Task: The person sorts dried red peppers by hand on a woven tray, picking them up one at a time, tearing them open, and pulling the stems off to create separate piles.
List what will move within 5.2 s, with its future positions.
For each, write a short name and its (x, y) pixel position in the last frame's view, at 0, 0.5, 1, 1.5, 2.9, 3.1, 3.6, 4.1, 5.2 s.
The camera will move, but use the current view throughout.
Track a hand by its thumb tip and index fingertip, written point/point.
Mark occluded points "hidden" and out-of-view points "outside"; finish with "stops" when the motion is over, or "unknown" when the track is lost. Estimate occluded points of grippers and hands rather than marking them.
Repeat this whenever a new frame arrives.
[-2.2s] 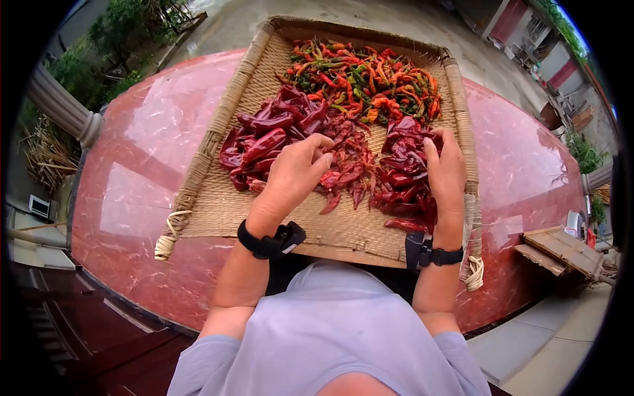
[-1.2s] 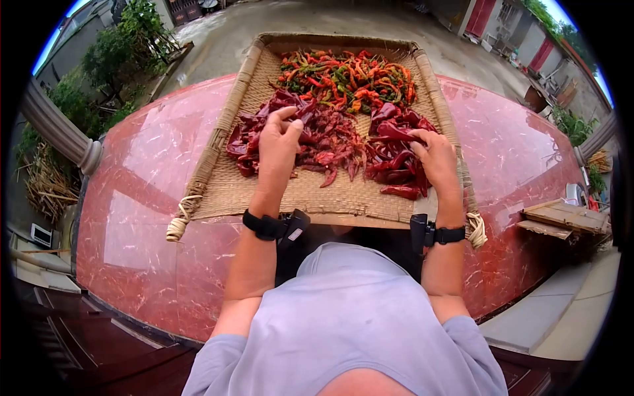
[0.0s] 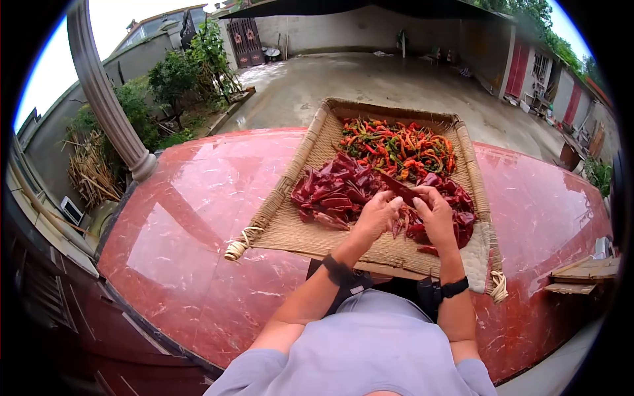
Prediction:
long dried red pepper: (398, 188) (331, 176) hidden hidden hidden hidden hidden hidden hidden
dried red pepper: hidden hidden (436, 222) (418, 211) hidden hidden hidden hidden hidden
dried red pepper: hidden hidden hidden hidden (422, 229) (410, 216) hidden hidden hidden
left hand: (400, 197)/(396, 194) (343, 171)/(329, 174) (398, 202)/(397, 189) (417, 211)/(413, 211) (374, 196)/(367, 184) (407, 218)/(406, 209) (392, 206)/(387, 210) (414, 226)/(413, 218) (378, 196)/(378, 185)
right hand: (415, 201)/(415, 190) (433, 223)/(437, 207) (447, 225)/(445, 214) (428, 216)/(428, 204) (427, 235)/(425, 226) (423, 219)/(425, 212) (429, 237)/(430, 230) (424, 231)/(426, 224) (444, 225)/(445, 213)

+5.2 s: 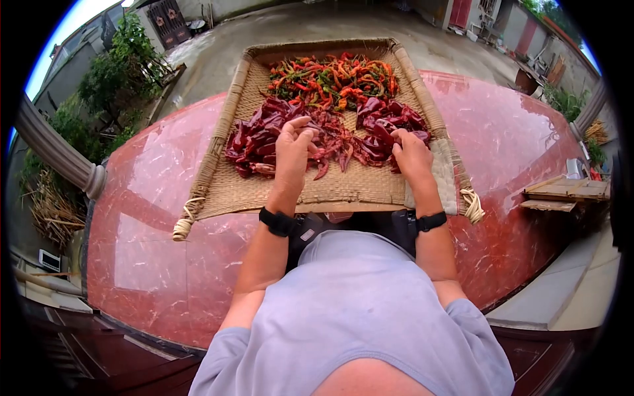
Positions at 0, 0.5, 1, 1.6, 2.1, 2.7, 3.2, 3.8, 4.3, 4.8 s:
dried red pepper: (388, 137) (348, 137) (290, 121) hidden hidden hidden hidden hidden hidden hidden
dried red pepper: hidden hidden (410, 141) (361, 144) (280, 125) hidden hidden hidden hidden hidden
dried red pepper: hidden hidden hidden hidden (399, 158) (367, 149) (268, 104) hidden hidden hidden
long dried red pepper: hidden hidden hidden hidden hidden hidden (408, 166) (405, 168) (377, 149) (297, 125)
left hand: (310, 128)/(308, 118) (335, 130)/(336, 131) (299, 128)/(280, 116) (356, 139)/(357, 129) (290, 126)/(253, 116) (359, 149)/(359, 151) (266, 105)/(252, 98) (354, 156)/(355, 148) (360, 148)/(358, 148) (271, 118)/(252, 116)
right hand: (396, 147)/(394, 135) (383, 143)/(378, 134) (412, 146)/(412, 133) (369, 141)/(369, 132) (401, 165)/(406, 151) (372, 144)/(374, 139) (420, 163)/(426, 150) (414, 173)/(416, 156) (393, 149)/(399, 140) (346, 155)/(343, 145)

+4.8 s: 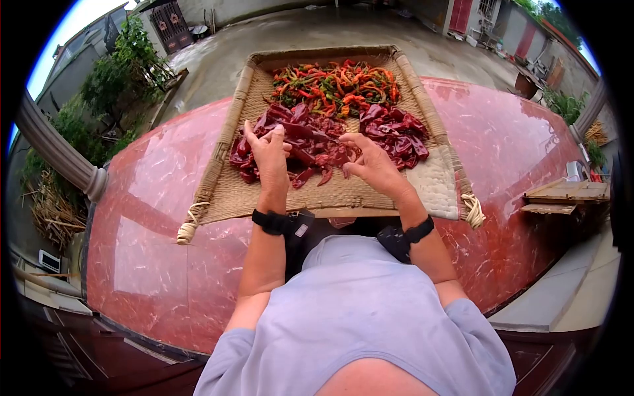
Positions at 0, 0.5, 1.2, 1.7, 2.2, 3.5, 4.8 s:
dried red pepper: hidden (391, 164) (341, 142) (293, 135) hidden hidden hidden
dried red pepper: hidden hidden hidden (378, 152) (350, 149) (331, 132) hidden
left hand: (277, 124)/(257, 122) (348, 154)/(349, 147) (345, 146)/(342, 143) (304, 134)/(297, 123) (356, 143)/(354, 140) (331, 137)/(325, 130) (348, 139)/(344, 143)
right hand: (350, 161)/(347, 151) (400, 171)/(395, 160) (374, 150)/(376, 143) (383, 162)/(386, 157) (370, 159)/(369, 154) (378, 146)/(383, 135) (358, 157)/(356, 146)

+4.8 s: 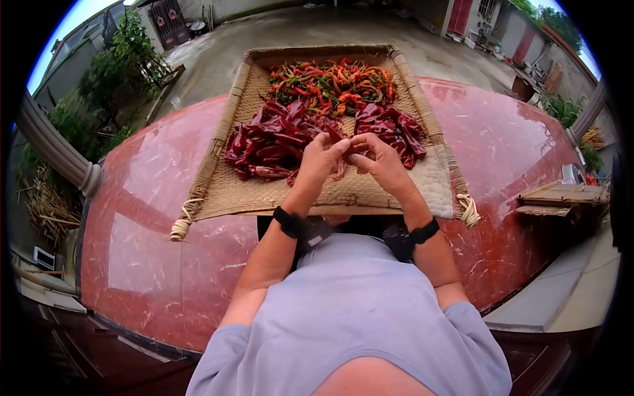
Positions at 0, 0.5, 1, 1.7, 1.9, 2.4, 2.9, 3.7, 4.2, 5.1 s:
broad dried red pepper: hidden (413, 141) (350, 141) (292, 128) hidden hidden hidden hidden hidden hidden
long dried red pepper: hidden hidden hidden (392, 151) (368, 151) (328, 127) hidden hidden hidden hidden
dried red pepper: hidden hidden hidden hidden hidden hidden (395, 150) (306, 113) hidden hidden
left hand: (344, 137)/(340, 141) (286, 116)/(256, 115) (352, 136)/(350, 139) (304, 125)/(300, 113) (353, 149)/(348, 132) (332, 127)/(328, 127) (281, 109)/(254, 100) (303, 111)/(299, 111) (320, 123)/(320, 114) (285, 109)/(261, 102)
right hand: (354, 155)/(352, 144) (419, 155)/(422, 141) (368, 150)/(362, 146) (387, 137)/(389, 132) (381, 141)/(382, 136) (352, 159)/(348, 155) (395, 151)/(408, 138) (380, 153)/(385, 140) (389, 149)/(394, 144) (361, 151)/(365, 136)

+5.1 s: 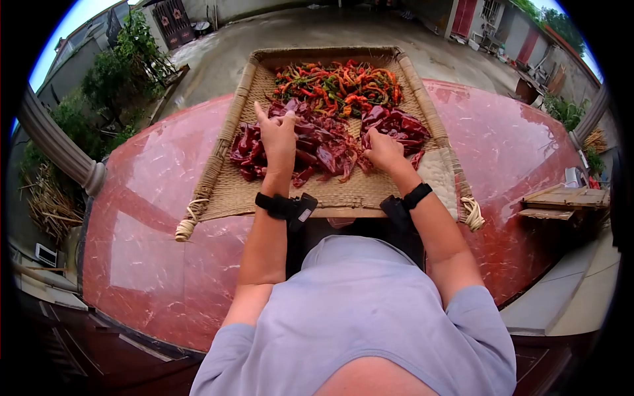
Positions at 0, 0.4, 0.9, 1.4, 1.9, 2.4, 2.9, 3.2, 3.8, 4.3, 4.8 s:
dried red pepper: hidden hidden (375, 141) (368, 135) (345, 136) (285, 118) hidden hidden hidden hidden hidden
dried red pepper: hidden hidden hidden hidden hidden (401, 140) (403, 137) (401, 140) (335, 116) hidden hidden
dried red pepper: hidden hidden hidden hidden hidden hidden hidden hidden hidden (406, 134) (374, 148)
left hand: (292, 111)/(268, 103) (341, 137)/(341, 130) (322, 117)/(320, 110) (331, 130)/(330, 118) (349, 137)/(346, 138) (295, 111)/(286, 106) (350, 139)/(351, 127) (362, 149)/(364, 139) (334, 127)/(327, 123) (303, 119)/(296, 108) (367, 144)/(366, 145)
right hand: (367, 154)/(371, 138) (370, 143)/(370, 139) (380, 150)/(386, 142) (377, 147)/(382, 139) (357, 147)/(359, 142) (408, 145)/(408, 136) (414, 142)/(411, 136) (413, 147)/(410, 139) (398, 144)/(398, 135) (409, 141)/(408, 128) (379, 155)/(376, 143)

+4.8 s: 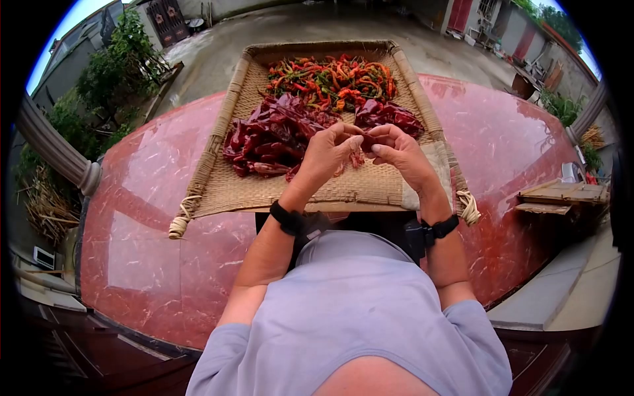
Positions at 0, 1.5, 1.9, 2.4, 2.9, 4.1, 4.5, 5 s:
dried red pepper: (367, 142) (338, 132) hidden hidden hidden hidden hidden hidden
dried red pepper: hidden hidden (382, 142) (377, 142) (371, 152) hidden hidden hidden
left hand: (359, 137)/(359, 138) (348, 142)/(339, 124) (298, 121)/(284, 106) (343, 144)/(340, 133) (364, 162)/(367, 145) (317, 131)/(308, 115) (312, 138)/(305, 119) (327, 140)/(320, 121)
right hand: (372, 148)/(369, 136) (388, 138)/(388, 130) (390, 151)/(391, 141) (383, 154)/(385, 147) (382, 163)/(381, 154) (390, 142)/(395, 140) (347, 147)/(343, 125) (306, 317)/(262, 299)

